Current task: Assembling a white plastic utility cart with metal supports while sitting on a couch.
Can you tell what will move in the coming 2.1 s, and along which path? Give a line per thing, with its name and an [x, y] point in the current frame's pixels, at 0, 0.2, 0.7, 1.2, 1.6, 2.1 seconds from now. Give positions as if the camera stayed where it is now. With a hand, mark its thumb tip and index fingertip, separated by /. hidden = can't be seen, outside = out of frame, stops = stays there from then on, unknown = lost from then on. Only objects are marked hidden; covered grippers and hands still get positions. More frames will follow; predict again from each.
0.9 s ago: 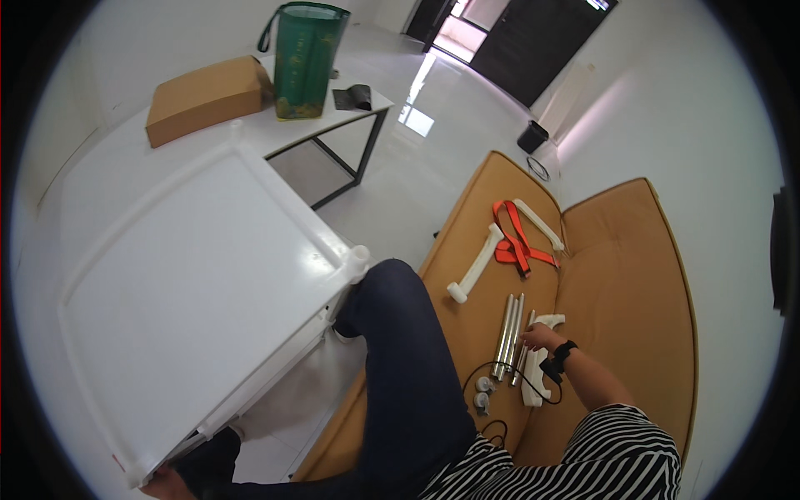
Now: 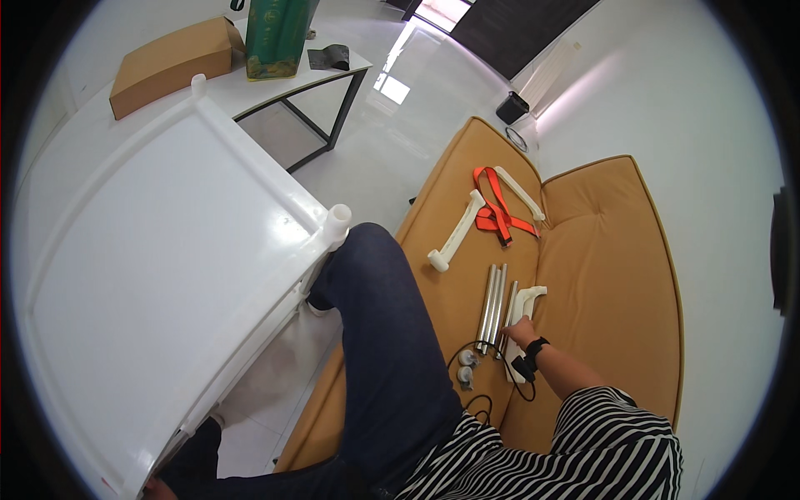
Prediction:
white plastic cart with trays: [165, 278] [165, 278] [177, 272] [173, 287] [171, 292] [180, 285]
white plastic cart handle: [518, 330] [518, 329] [542, 248] [401, 59] [292, 84] [284, 87]
left hand: [121, 474]/[109, 458] [124, 469]/[108, 459] [139, 478]/[119, 470] [148, 465]/[123, 448] [134, 472]/[129, 446] [141, 469]/[126, 449]
right hand: [500, 330]/[521, 320] [500, 331]/[519, 324] [536, 238]/[547, 226] [389, 52]/[382, 31] [291, 77]/[284, 63] [282, 87]/[283, 64]

